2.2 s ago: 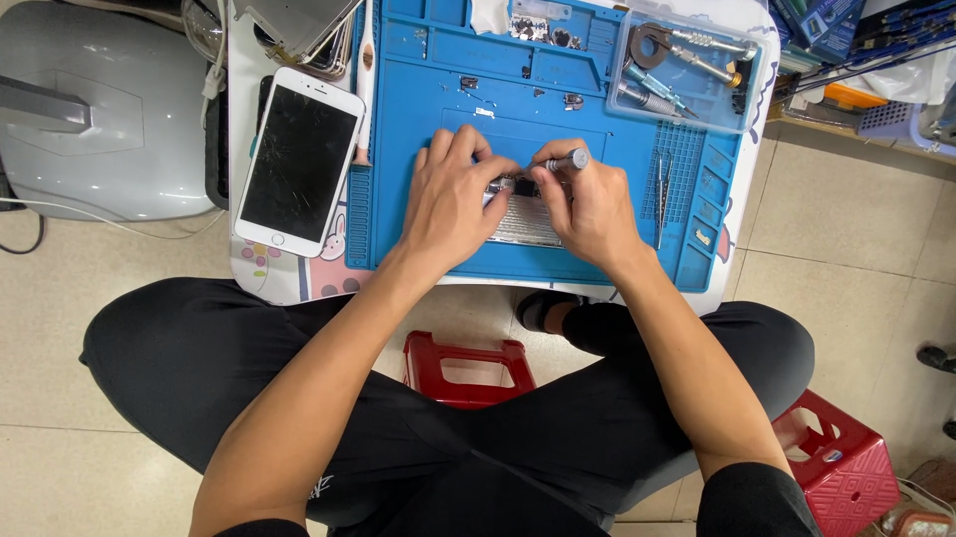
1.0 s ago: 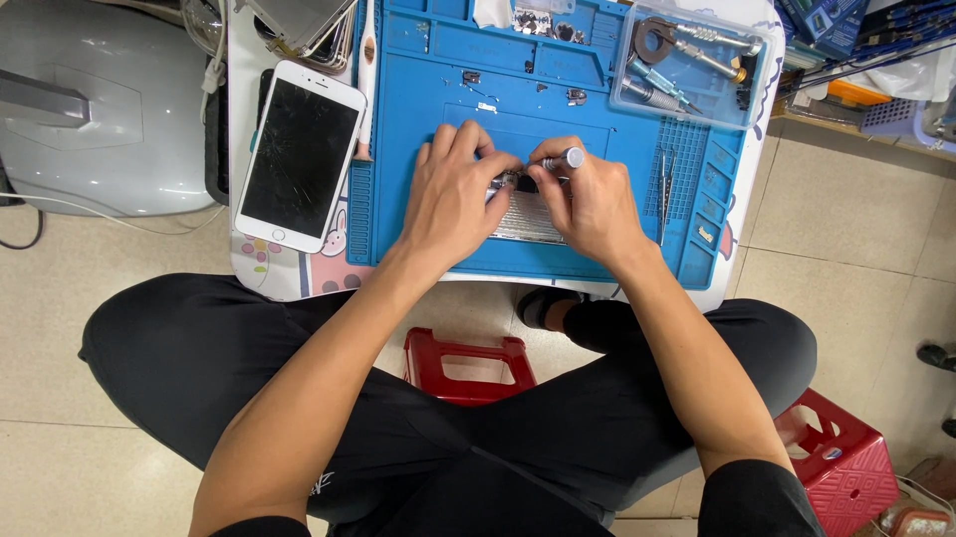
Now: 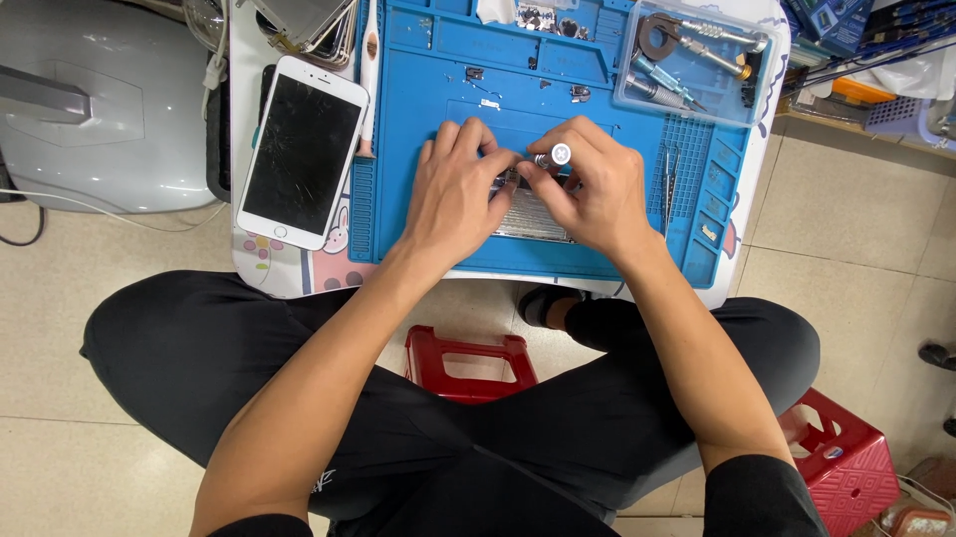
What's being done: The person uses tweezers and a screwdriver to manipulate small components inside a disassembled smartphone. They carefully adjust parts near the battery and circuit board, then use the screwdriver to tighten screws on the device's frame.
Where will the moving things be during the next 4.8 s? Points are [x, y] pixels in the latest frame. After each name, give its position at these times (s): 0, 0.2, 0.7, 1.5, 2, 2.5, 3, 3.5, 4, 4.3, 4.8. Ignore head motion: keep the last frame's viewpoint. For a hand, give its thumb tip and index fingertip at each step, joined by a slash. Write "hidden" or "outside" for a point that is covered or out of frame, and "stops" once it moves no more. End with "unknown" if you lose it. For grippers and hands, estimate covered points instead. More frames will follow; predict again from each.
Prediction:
silver precision screwdriver: [547, 160] [545, 155] [524, 163] [525, 164] [537, 163] [549, 161] [560, 160] [580, 145] [565, 153] [565, 155] [574, 162]
right hand: [526, 158]/[532, 153] [523, 157]/[534, 124] [528, 137]/[514, 132] [535, 131]/[521, 130] [520, 143]/[511, 138] [532, 137]/[510, 138] [537, 159]/[544, 125] [550, 145]/[553, 149] [536, 157]/[544, 154] [536, 161]/[543, 156] [551, 157]/[546, 152]

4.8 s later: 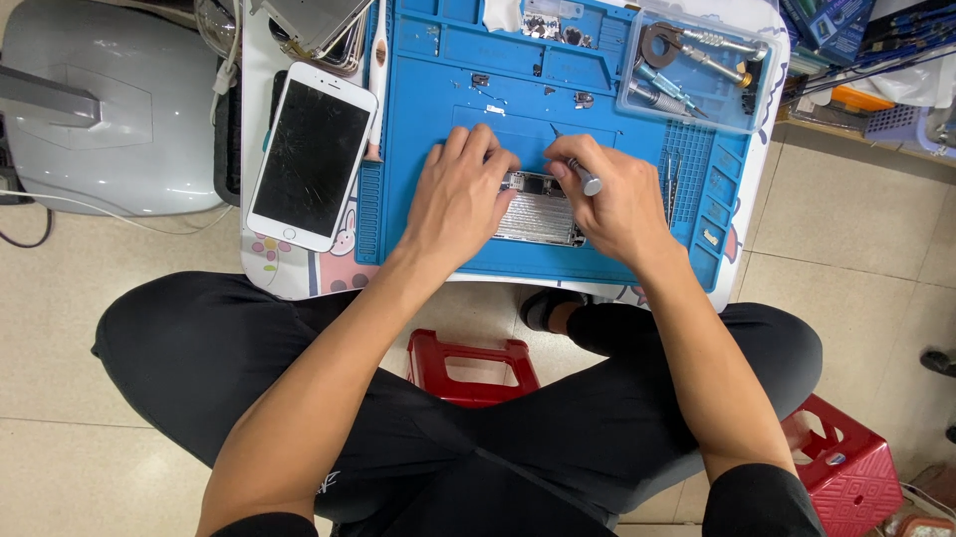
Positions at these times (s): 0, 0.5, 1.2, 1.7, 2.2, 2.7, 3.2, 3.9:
silver precision screwdriver: [578, 167] [604, 169] [594, 181] stops
opened smartphone body with exposed circuit board: [526, 207] [528, 204] [520, 188] [524, 189] [532, 196] stops
left hand: [506, 192]/[510, 170] [512, 192]/[519, 169] [516, 163]/[510, 120] [535, 176]/[539, 134] [543, 183]/[549, 152] [540, 182]/[541, 141] [524, 152]/[518, 102] [512, 143]/[524, 115]
right hand: [556, 162]/[551, 157] [584, 159]/[577, 161] [555, 200]/[584, 170] [554, 199]/[585, 169] [562, 203]/[594, 173] [562, 207]/[594, 176] [569, 193]/[599, 176] [562, 189]/[587, 180]

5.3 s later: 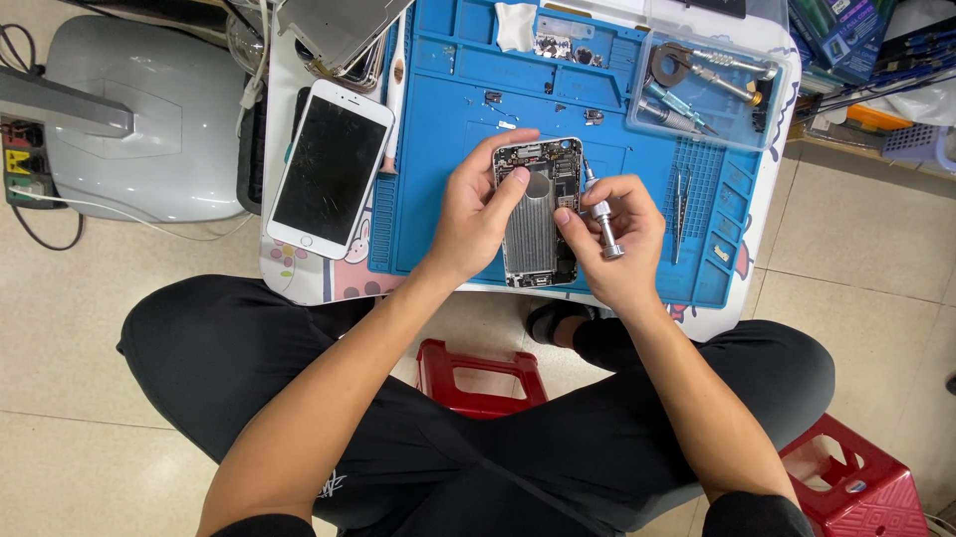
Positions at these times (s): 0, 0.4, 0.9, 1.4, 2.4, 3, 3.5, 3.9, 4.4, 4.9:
silver precision screwdriver: [600, 209] [596, 209] [680, 159] [708, 132] [708, 105] stops
opened smartphone body with exposed circuit board: [538, 212] [536, 212] [523, 209] [516, 225] [534, 204] [533, 189] [531, 206] [536, 209] [536, 213] [545, 214]
metal tweezers: [678, 216] [678, 216] [678, 216] [678, 216] [678, 216] [678, 216] [678, 217] [677, 222] [741, 190] [714, 189]
left hand: [515, 162]/[532, 130] [513, 159]/[532, 137] [501, 160]/[516, 136] [503, 160]/[516, 140] [487, 166]/[480, 144] [473, 179]/[477, 152] [482, 214]/[481, 169] [510, 255]/[504, 159] [497, 258]/[501, 174] [498, 254]/[510, 175]
right hand: [564, 206]/[589, 203] [560, 208]/[585, 203] [718, 195]/[677, 141] [700, 142]/[718, 113] [712, 101]/[718, 81] [688, 175]/[693, 170] [675, 223]/[690, 188] [696, 213]/[677, 198] [720, 186]/[718, 171] [693, 190]/[698, 175]

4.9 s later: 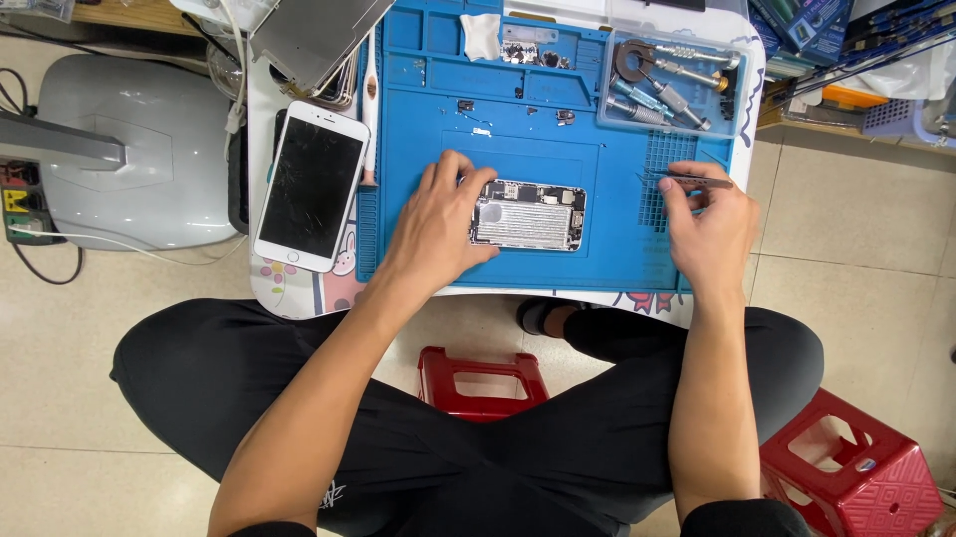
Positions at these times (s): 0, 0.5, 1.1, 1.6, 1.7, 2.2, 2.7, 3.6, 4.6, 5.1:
metal tweezers: [689, 179] [687, 179] [652, 188] [649, 188] [648, 188] [605, 208] [603, 201] [599, 225] [592, 228] [587, 226]
left hand: [485, 257]/[490, 179] [482, 260]/[490, 185] [485, 259]/[492, 184] [484, 257]/[490, 184] [485, 256]/[491, 184] [518, 217]/[523, 206] [519, 197]/[521, 201] [527, 202]/[525, 201] [523, 203]/[525, 200] [518, 199]/[524, 201]
right hand: [669, 181]/[672, 167] [656, 178]/[652, 170] [629, 189]/[629, 183] [628, 187]/[627, 183] [626, 188]/[627, 182] [570, 211]/[569, 202] [570, 202]/[572, 192] [562, 216]/[568, 214] [562, 216]/[562, 219] [559, 213]/[558, 215]

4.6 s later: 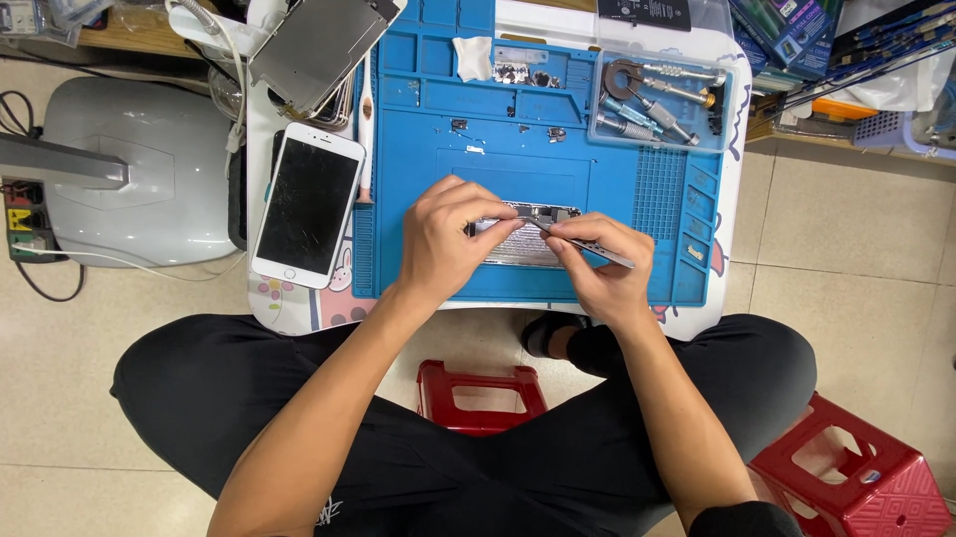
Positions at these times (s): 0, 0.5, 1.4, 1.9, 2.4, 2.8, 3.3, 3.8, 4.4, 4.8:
metal tweezers: [580, 243] [575, 241] [585, 235] [582, 238] [591, 246] [587, 239] [575, 231] [579, 232] [583, 221] [560, 217]
left hand: [512, 219]/[514, 217] [508, 215]/[514, 217] [516, 217]/[524, 213] [513, 223]/[521, 218] [527, 224]/[535, 223] [522, 227]/[529, 226] [513, 220]/[520, 219] [516, 219]/[524, 212] [497, 223]/[498, 214] [500, 218]/[499, 218]
right hand: [550, 232]/[550, 234] [547, 229]/[547, 231] [555, 224]/[558, 222] [553, 226]/[553, 226] [563, 232]/[559, 234] [553, 230]/[551, 228] [540, 222]/[534, 212] [545, 222]/[536, 222] [559, 208]/[549, 205] [542, 209]/[532, 207]

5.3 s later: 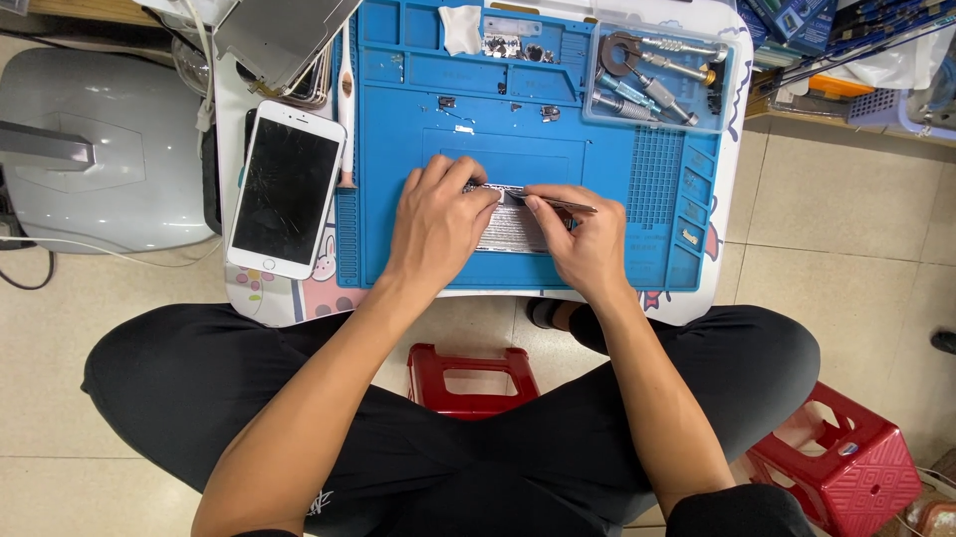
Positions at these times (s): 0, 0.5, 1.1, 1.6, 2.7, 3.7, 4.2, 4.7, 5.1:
metal tweezers: [551, 201] [550, 202] [549, 201] [533, 200] [546, 200] [609, 195] [635, 223] [620, 217] [615, 221]
right hand: [534, 195]/[525, 192] [536, 196]/[525, 193] [536, 196]/[525, 193] [523, 196]/[517, 194] [532, 197]/[524, 194] [580, 188]/[572, 179] [629, 216]/[621, 198] [624, 233]/[615, 206] [632, 216]/[619, 196]

